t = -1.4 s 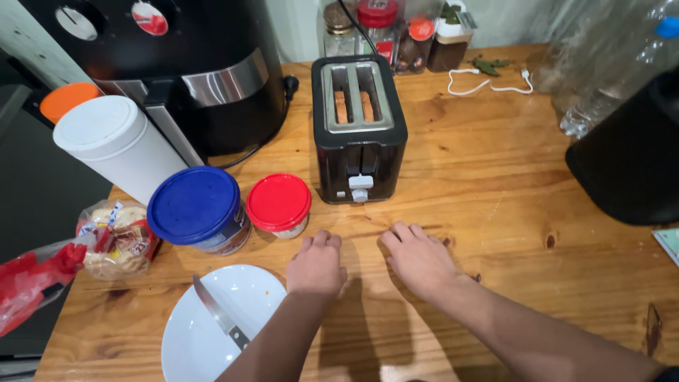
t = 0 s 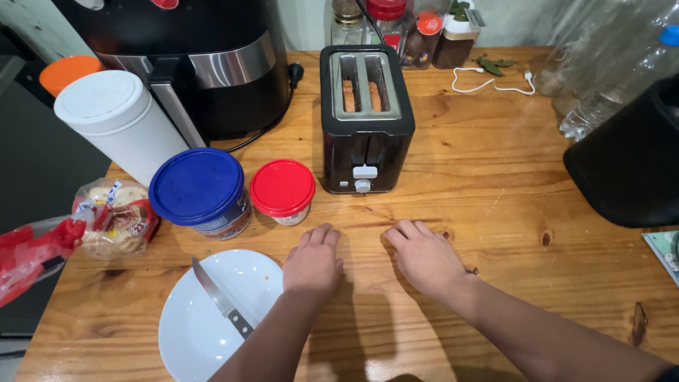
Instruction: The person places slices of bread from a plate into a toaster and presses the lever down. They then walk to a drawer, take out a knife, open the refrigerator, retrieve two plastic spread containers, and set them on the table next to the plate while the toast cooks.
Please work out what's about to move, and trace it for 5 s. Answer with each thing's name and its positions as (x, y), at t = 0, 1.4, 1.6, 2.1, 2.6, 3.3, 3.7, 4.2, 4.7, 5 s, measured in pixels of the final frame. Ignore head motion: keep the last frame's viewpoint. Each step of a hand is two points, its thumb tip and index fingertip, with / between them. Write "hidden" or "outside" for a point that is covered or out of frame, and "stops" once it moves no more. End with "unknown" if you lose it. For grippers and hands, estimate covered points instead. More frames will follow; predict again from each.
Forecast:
left hand: (339, 263)/(335, 233) (343, 258)/(338, 233) (348, 248)/(343, 226) (358, 229)/(355, 213) (360, 229)/(356, 208) (360, 233)/(356, 215) (359, 237)/(355, 219) (364, 250)/(356, 221) (367, 250)/(349, 225) (384, 263)/(359, 228)
right hand: (401, 257)/(389, 237) (384, 248)/(380, 238) (373, 240)/(371, 232) (365, 238)/(360, 226) (365, 230)/(361, 220) (368, 238)/(360, 224) (376, 243)/(364, 231) (376, 248)/(371, 226) (378, 255)/(376, 238) (382, 267)/(374, 231)

